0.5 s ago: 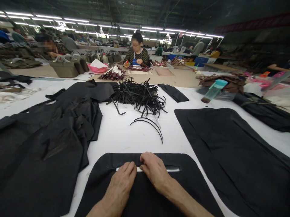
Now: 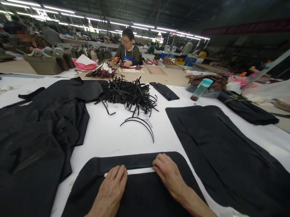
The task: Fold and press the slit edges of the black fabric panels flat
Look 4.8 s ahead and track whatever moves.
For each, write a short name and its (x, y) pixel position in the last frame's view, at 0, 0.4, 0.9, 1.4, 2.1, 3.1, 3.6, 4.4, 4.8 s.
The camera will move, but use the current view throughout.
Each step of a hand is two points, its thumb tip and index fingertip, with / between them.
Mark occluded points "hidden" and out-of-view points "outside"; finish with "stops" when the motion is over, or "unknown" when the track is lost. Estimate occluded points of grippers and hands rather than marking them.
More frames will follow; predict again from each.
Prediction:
left hand: (113, 184)/(127, 171) (117, 183)/(127, 170) (121, 182)/(135, 167) (131, 174)/(148, 165) (120, 178)/(130, 168) (143, 176)/(154, 165) (154, 174)/(164, 164) (127, 178)/(138, 168) (131, 180)/(144, 168)
right hand: (156, 165)/(154, 169) (158, 163)/(157, 168) (157, 161)/(157, 165) (158, 161)/(157, 164) (157, 162)/(156, 165) (169, 164)/(168, 166) (169, 165)/(169, 162) (169, 164)/(172, 164) (167, 162)/(167, 165)

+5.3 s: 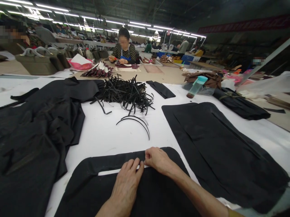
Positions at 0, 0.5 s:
left hand: (131, 176)/(143, 164) (120, 182)/(131, 169)
right hand: (148, 163)/(147, 163) (161, 161)/(161, 162)

